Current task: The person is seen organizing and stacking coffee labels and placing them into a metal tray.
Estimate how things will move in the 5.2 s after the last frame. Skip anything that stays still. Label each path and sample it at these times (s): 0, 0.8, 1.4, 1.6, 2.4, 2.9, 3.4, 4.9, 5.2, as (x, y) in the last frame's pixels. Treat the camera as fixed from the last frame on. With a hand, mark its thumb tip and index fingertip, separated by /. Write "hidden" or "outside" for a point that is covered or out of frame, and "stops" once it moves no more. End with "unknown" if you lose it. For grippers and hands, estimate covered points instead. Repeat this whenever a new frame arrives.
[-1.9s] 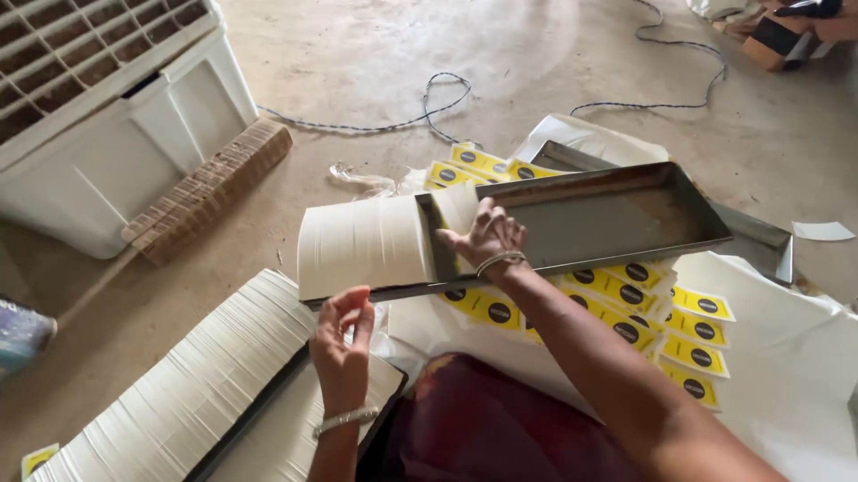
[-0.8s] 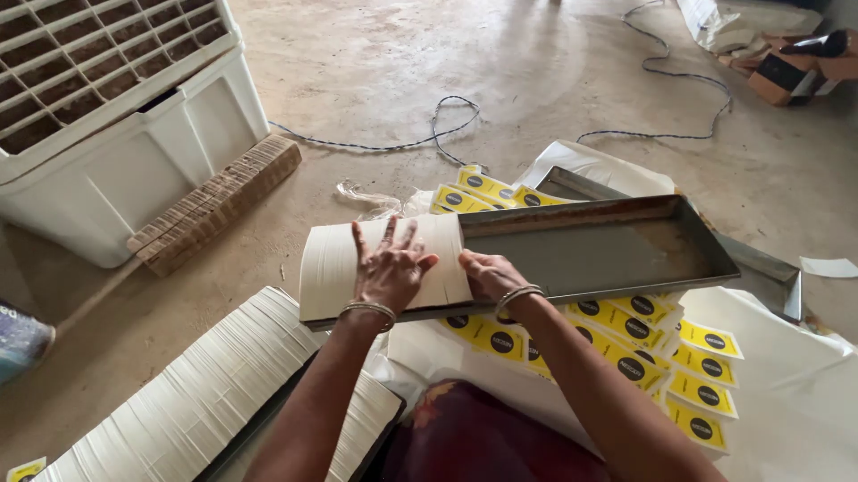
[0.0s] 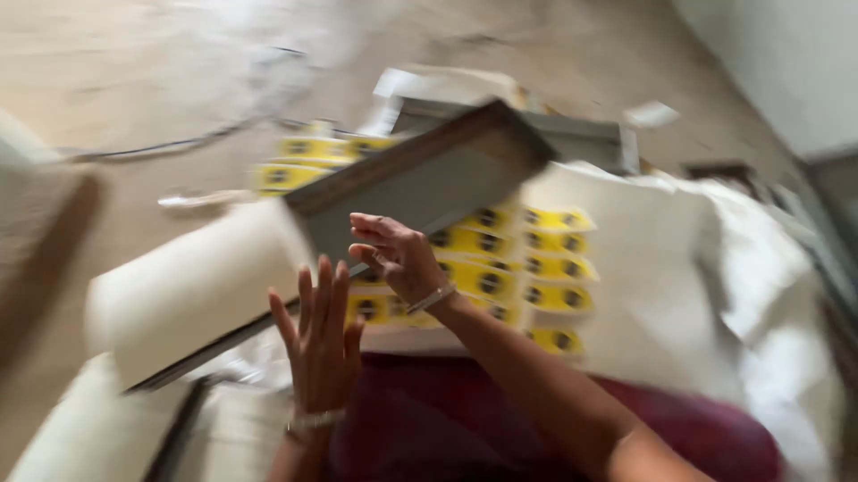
stack of yellow Nescafe labels: hidden (587, 294) (576, 300) (576, 300) (583, 308) (610, 371) (681, 310) (701, 319) (701, 319)
left hand: (364, 314)/(343, 269) (592, 272)/(595, 273) (597, 277)/(605, 275) (599, 280)/(608, 277) (591, 285)/(602, 281) (593, 288)/(603, 286) (602, 288)/(611, 287) (606, 270)/(615, 275) (611, 268)/(614, 271)
right hand: (358, 251)/(358, 218) (587, 303)/(598, 299) (587, 297)/(597, 307) (582, 298)/(582, 300) (580, 309)/(596, 306) (648, 380)/(644, 378) (664, 329)/(677, 330) (600, 295)/(615, 297) (590, 289)/(600, 297)

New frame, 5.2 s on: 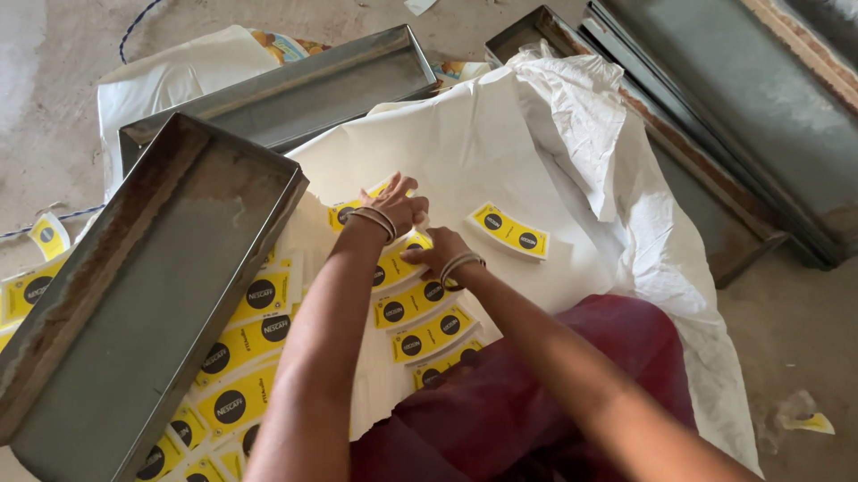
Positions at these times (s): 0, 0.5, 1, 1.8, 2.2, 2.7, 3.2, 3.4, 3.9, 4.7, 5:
stack of yellow Nescafe labels: (508, 233) (508, 233) (509, 228) (491, 236) (489, 232) (497, 241) (451, 313) (450, 342) (426, 333) outside outside
few loose yellow Nescafe labels: hidden hidden hidden hidden hidden (524, 238) (476, 221) (481, 225) (480, 287) hidden hidden
left hand: (415, 217)/(422, 216) (413, 223)/(422, 222) (412, 227)/(423, 224) (512, 240)/(469, 236) (511, 239)/(465, 242) (496, 248)/(476, 238) (449, 318)/(435, 303) (448, 345)/(428, 325) (420, 328)/(406, 320) outside/(221, 479) outside
right hand: (401, 256)/(419, 254) (484, 290)/(488, 282) (519, 240)/(535, 243) (500, 232)/(500, 240) (501, 231)/(501, 240) (519, 208)/(517, 208) (479, 248)/(501, 207) (480, 251)/(506, 211) (481, 278)/(482, 261) outside/(304, 379) outside/(66, 452)

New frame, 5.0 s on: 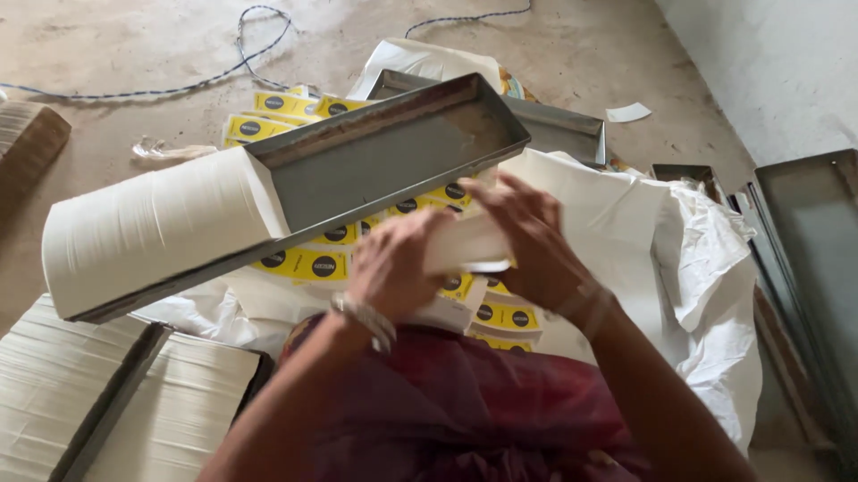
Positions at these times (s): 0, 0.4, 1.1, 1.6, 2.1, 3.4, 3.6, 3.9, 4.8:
stack of yellow Nescafe labels: (465, 244) (442, 229) (401, 242) (404, 235) (416, 235) (382, 232) (390, 243) (393, 242) (282, 200)
left hand: (453, 275)/(450, 218) (419, 271)/(418, 187) (315, 254)/(312, 229) (342, 258)/(315, 224) (397, 266)/(375, 182) (397, 271)/(351, 192) (385, 278)/(339, 195) (385, 262)/(319, 179) (160, 234)/(148, 219)
right hand: (489, 267)/(480, 178) (454, 272)/(448, 187) (420, 277)/(396, 202) (433, 253)/(409, 210) (443, 261)/(427, 208) (393, 251)/(369, 203) (425, 268)/(407, 216) (424, 271)/(415, 225) (271, 190)/(312, 175)

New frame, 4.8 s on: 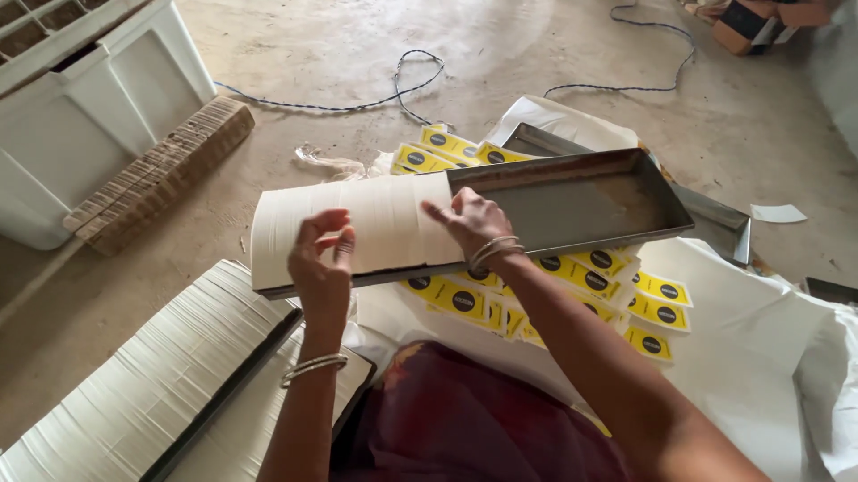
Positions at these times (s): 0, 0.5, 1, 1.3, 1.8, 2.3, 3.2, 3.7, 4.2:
stack of yellow Nescafe labels: (432, 218) (433, 218) (437, 215) (441, 215) (450, 215) (443, 214) (446, 217) (507, 229) (507, 229)
left hand: (351, 228)/(347, 214) (431, 272)/(426, 234) (435, 259)/(429, 221) (442, 268)/(432, 226) (419, 200)/(422, 187) (419, 176)/(415, 170) (430, 207)/(430, 184) outside/(587, 466) (661, 433)/(664, 435)
right hand: (433, 208)/(467, 201) (457, 245)/(449, 225) (446, 270)/(446, 220) (455, 257)/(452, 221) (455, 203)/(460, 197) (436, 270)/(465, 189) (437, 268)/(469, 195) (658, 462)/(671, 455) (682, 333)/(685, 328)

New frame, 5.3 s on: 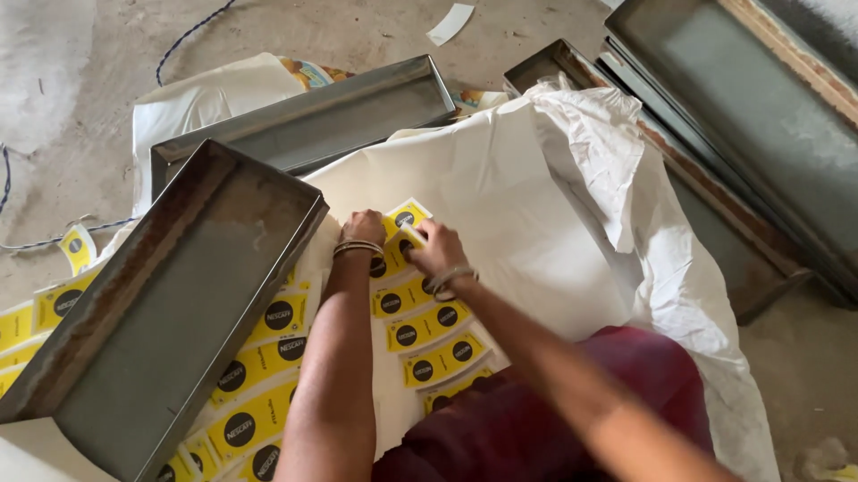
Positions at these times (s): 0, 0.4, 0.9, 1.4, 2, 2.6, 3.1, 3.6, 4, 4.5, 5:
stack of yellow Nescafe labels: (394, 256) (398, 257) (495, 258) (501, 265) (501, 265) (501, 265) (498, 251) stops
left hand: (375, 226)/(377, 224) (378, 227)/(382, 223) (370, 224)/(375, 217) (383, 227)/(383, 217) (379, 221)/(376, 205) (368, 201)/(343, 173) (399, 227)/(391, 203) (443, 239)/(450, 218) (445, 290)/(456, 274) (448, 294)/(460, 284) (451, 296)/(461, 282)
right hand: (408, 244)/(412, 231) (408, 246)/(412, 235) (511, 265)/(513, 258) (433, 220)/(439, 213) (399, 212)/(413, 200) (406, 113)/(393, 83) (518, 257)/(530, 258) (473, 328)/(481, 313) (455, 325)/(469, 311) (450, 327)/(456, 327) (433, 366)/(436, 359)

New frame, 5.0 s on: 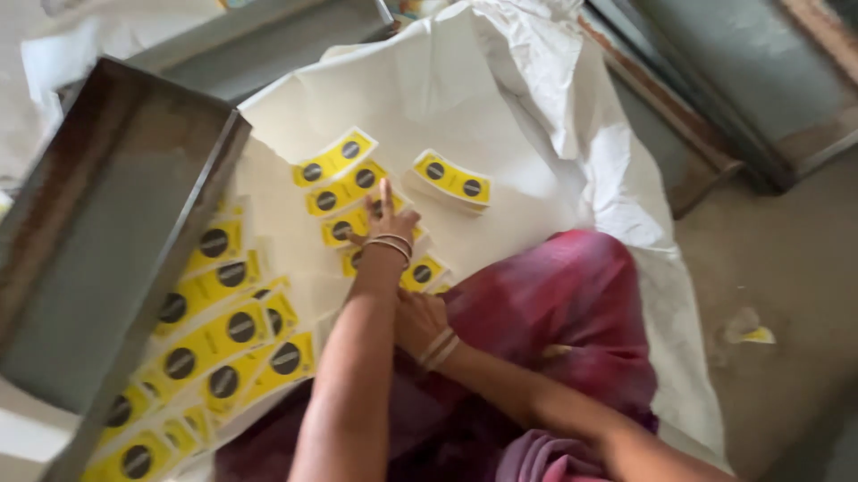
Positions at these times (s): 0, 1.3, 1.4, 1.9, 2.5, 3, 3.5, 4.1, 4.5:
stack of yellow Nescafe labels: (452, 181) (445, 170) (445, 169) (455, 172) (467, 142) (452, 156) (438, 153) (440, 164) (465, 158)
left hand: (411, 229)/(421, 214) (454, 203)/(438, 202) (448, 197)/(434, 205) (476, 182)/(449, 195) (455, 163)/(454, 129) (456, 159)/(424, 164) (471, 208)/(453, 195) (446, 218)/(421, 179) (465, 209)/(451, 134)
right hand: (400, 301)/(402, 294) (468, 176)/(486, 164) (463, 161)/(479, 143) (466, 176)/(460, 182) (480, 176)/(467, 108) (481, 187)/(459, 131) (466, 168)/(439, 137) (475, 182)/(449, 141) (486, 195)/(468, 126)

